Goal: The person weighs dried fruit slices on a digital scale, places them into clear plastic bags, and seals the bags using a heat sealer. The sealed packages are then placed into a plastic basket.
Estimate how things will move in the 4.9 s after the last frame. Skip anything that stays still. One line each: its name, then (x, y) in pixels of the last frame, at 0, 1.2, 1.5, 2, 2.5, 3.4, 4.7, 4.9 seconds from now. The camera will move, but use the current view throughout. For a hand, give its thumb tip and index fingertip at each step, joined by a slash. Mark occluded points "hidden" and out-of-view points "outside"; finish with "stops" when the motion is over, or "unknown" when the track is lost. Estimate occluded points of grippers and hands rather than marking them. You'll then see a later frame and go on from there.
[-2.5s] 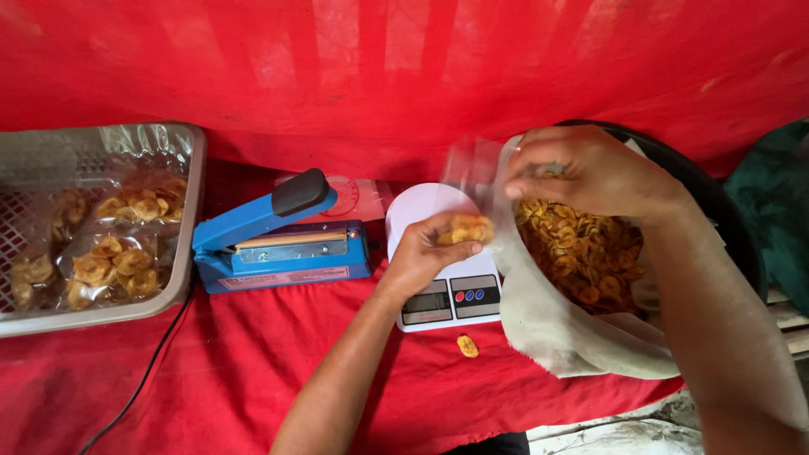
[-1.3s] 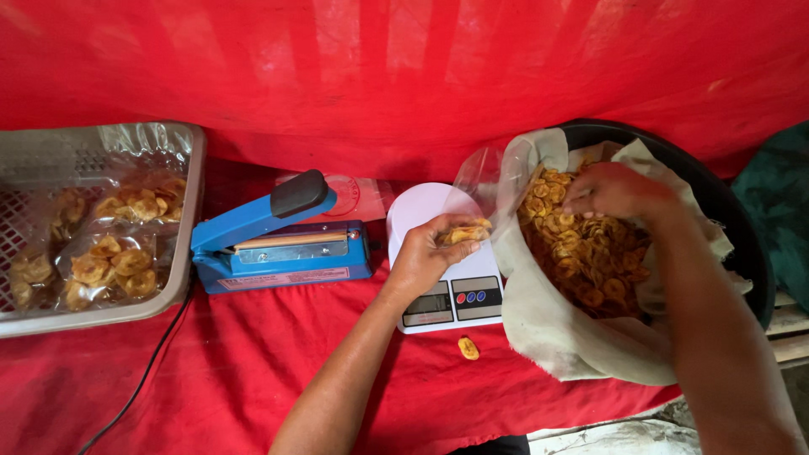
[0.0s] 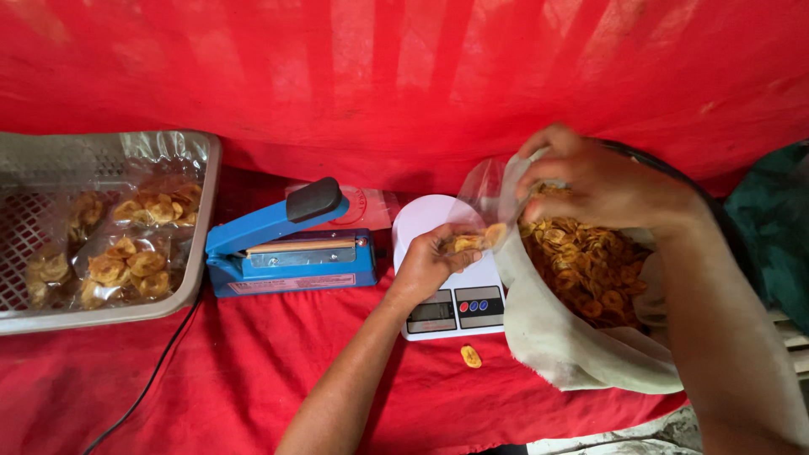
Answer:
clear plastic bag of banana chips: (484, 221) (475, 208) (477, 208) (476, 210) (474, 210) (476, 206) (468, 209) (468, 211)
dried banana slice: hidden hidden hidden hidden (567, 164) (494, 219) (482, 222) (483, 223)
left hand: (480, 257)/(479, 234) (473, 246)/(468, 222) (475, 247)/(470, 225) (474, 248)/(468, 227) (474, 251)/(471, 226) (468, 245)/(435, 187) (470, 243)/(465, 221) (470, 244)/(465, 222)
right hand: (526, 219)/(524, 201) (549, 230)/(546, 220) (565, 217)/(550, 202) (543, 233)/(534, 224) (584, 166)/(576, 159) (508, 198)/(501, 189) (564, 228)/(555, 220) (576, 229)/(565, 226)

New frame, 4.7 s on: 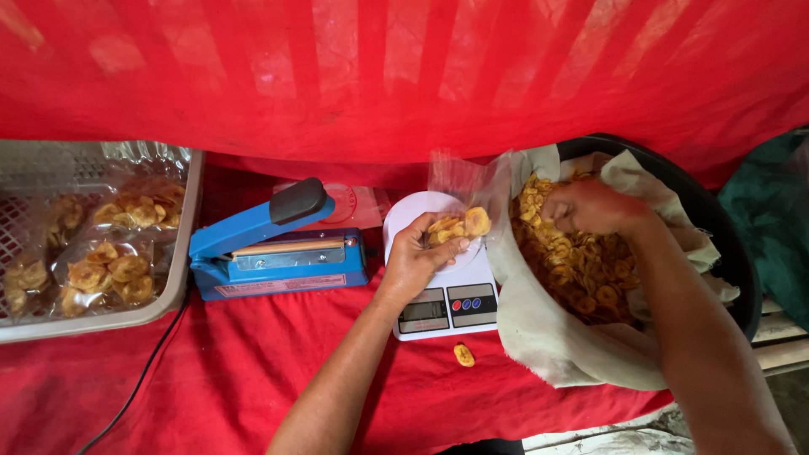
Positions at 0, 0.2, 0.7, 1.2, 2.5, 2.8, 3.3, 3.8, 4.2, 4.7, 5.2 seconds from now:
clear plastic bag of banana chips: (463, 209) (463, 210) (463, 212) (462, 209) (439, 187) (436, 184) (433, 184) (432, 184) (455, 197) (468, 209) (449, 199)
dried banana slice: (477, 221) (478, 223) (480, 224) (478, 225) (455, 199) (451, 196) (448, 196) (448, 194) (466, 210) (480, 223) (466, 210)
dried banana slice: hidden hidden hidden (589, 155) (475, 246) (475, 246) (476, 241) (513, 181) (558, 109) (476, 181) (463, 245)
left hand: (465, 243)/(460, 221) (465, 243)/(459, 222) (467, 245)/(460, 220) (466, 247)/(461, 221) (445, 224)/(435, 203) (442, 220)/(431, 199) (440, 219)/(429, 201) (440, 217)/(428, 199) (455, 234)/(449, 208) (466, 246)/(460, 218) (453, 230)/(449, 207)
right hand: (558, 227)/(549, 219) (570, 228)/(559, 225) (559, 237)/(544, 230) (593, 150)/(579, 139) (484, 270)/(479, 226) (488, 267)/(481, 235) (486, 230)/(482, 235) (485, 241)/(485, 241) (552, 128)/(541, 120) (494, 178)/(491, 167) (499, 123)/(486, 137)

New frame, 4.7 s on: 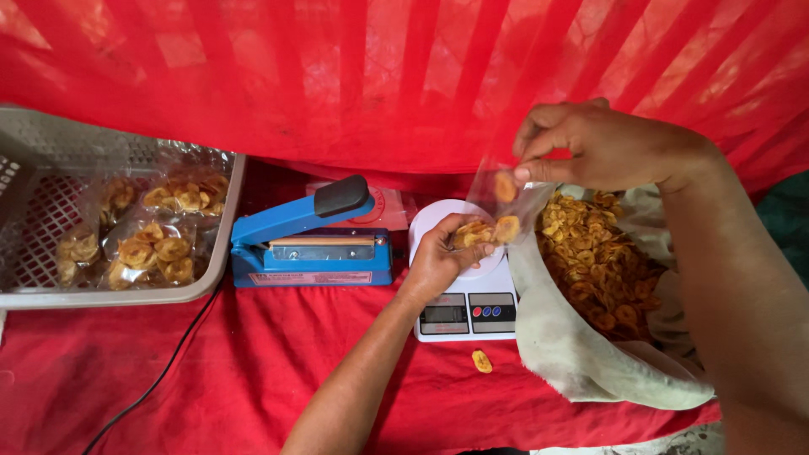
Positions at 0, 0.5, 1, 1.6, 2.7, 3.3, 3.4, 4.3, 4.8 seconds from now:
clear plastic bag of banana chips: (496, 215) (479, 203) (448, 186) (486, 203) (505, 216) (491, 212) (491, 210) (493, 214) (497, 215)
dried banana slice: (507, 229) (494, 215) (467, 197) (496, 215) hidden hidden hidden hidden hidden
dried banana slice: (506, 187) (489, 248) (484, 248) (520, 134) hidden hidden hidden hidden hidden
left hand: (492, 249)/(487, 223) (480, 234)/(476, 212) (457, 218)/(447, 200) (483, 240)/(479, 213) (500, 255)/(499, 221) (487, 245)/(485, 220) (487, 244)/(486, 219) (490, 247)/(488, 222) (492, 249)/(490, 224)
right hand: (524, 183)/(522, 174) (532, 132)/(517, 145) (497, 263)/(496, 252) (543, 139)/(540, 122) (514, 198)/(517, 180) (573, 243)/(563, 221) (580, 233)/(571, 209) (591, 220)/(589, 205) (583, 214)/(584, 206)

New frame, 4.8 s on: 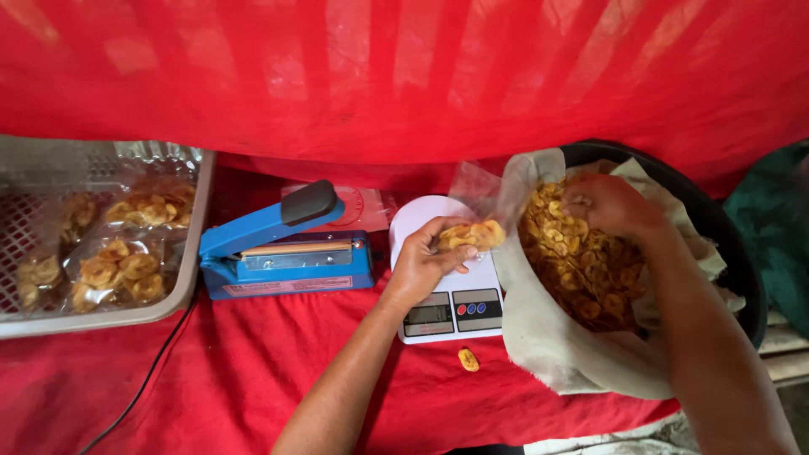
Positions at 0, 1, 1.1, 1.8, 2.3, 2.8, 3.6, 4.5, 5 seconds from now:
clear plastic bag of banana chips: (478, 216) (479, 217) (478, 217) (479, 224) (485, 221) (488, 229) (482, 218) stops
dried banana slice: hidden (482, 164) (486, 184) (484, 239) (489, 237) (492, 246) (486, 239) stops
right hand: (564, 210)/(565, 202) (494, 173)/(502, 157) (497, 182)/(499, 172) (486, 216)/(493, 197) (516, 228)/(527, 204) (560, 201)/(551, 166) (572, 202)/(567, 186) (553, 238)/(545, 211) (549, 241)/(542, 215)

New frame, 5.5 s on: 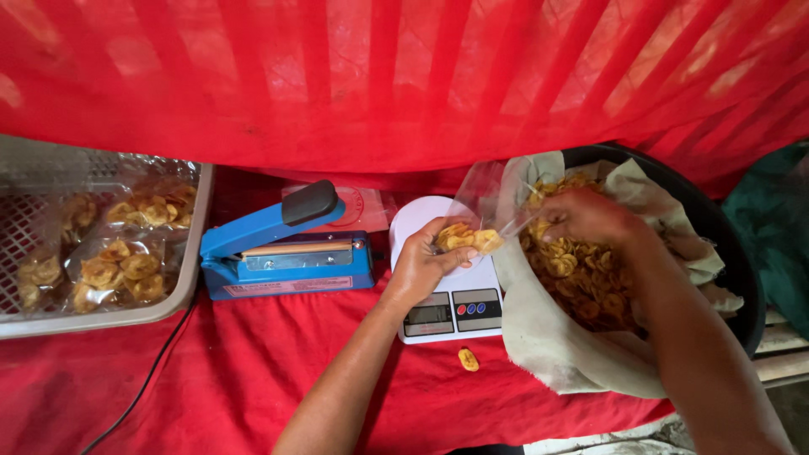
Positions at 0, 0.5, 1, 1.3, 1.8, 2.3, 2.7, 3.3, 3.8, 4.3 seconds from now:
clear plastic bag of banana chips: (482, 217) (483, 215) (477, 210) (474, 212) (468, 207) (472, 211) (471, 213) (465, 211) (453, 221) (450, 244)
dried banana slice: hidden (511, 162) (483, 210) (470, 217) (463, 211) (465, 215) hidden hidden hidden hidden
dried banana slice: hidden hidden hidden hidden hidden (503, 158) (469, 213) (466, 209) hidden hidden
left hand: (474, 252)/(472, 225) (477, 252)/(475, 223) (481, 256)/(470, 211) (476, 249)/(472, 216) (471, 245)/(463, 217) (474, 250)/(468, 220) (478, 248)/(469, 212) (382, 202)/(380, 179) (369, 205)/(374, 181) (366, 204)/(376, 180)
right hand: (543, 240)/(537, 218) (516, 174)/(522, 156) (512, 199)/(505, 190) (523, 173)/(510, 144) (541, 226)/(540, 218) (516, 167)/(515, 144) (504, 207)/(499, 202) (489, 191)/(483, 190) (457, 207)/(454, 213) (455, 230)/(419, 233)

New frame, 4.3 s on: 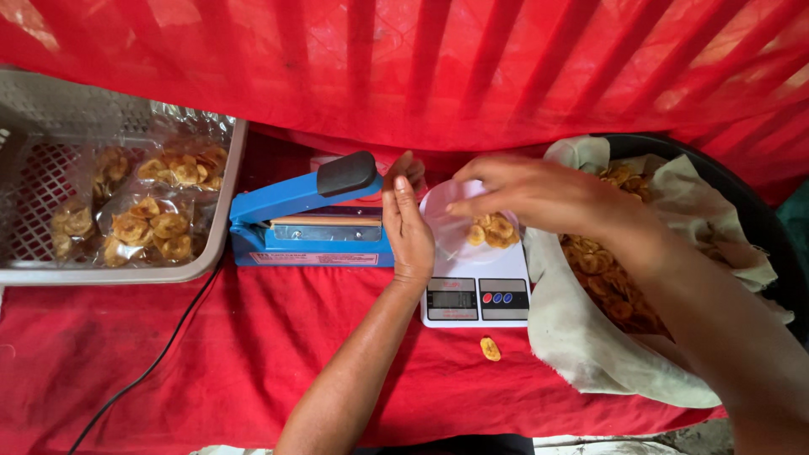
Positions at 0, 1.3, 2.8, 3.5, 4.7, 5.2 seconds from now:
clear plastic bag of banana chips: (480, 227) (473, 215) (479, 207) (479, 209) (474, 208) (475, 222)
left hand: (398, 180)/(409, 156) (430, 180)/(436, 158) (477, 260)/(502, 222) (467, 249)/(496, 224) (464, 244)/(472, 238) (466, 232)/(492, 213)
right hand: (489, 213)/(451, 213) (540, 190)/(558, 183) (603, 200)/(606, 188) (632, 194)/(626, 187) (594, 271)/(591, 252) (603, 229)/(595, 224)

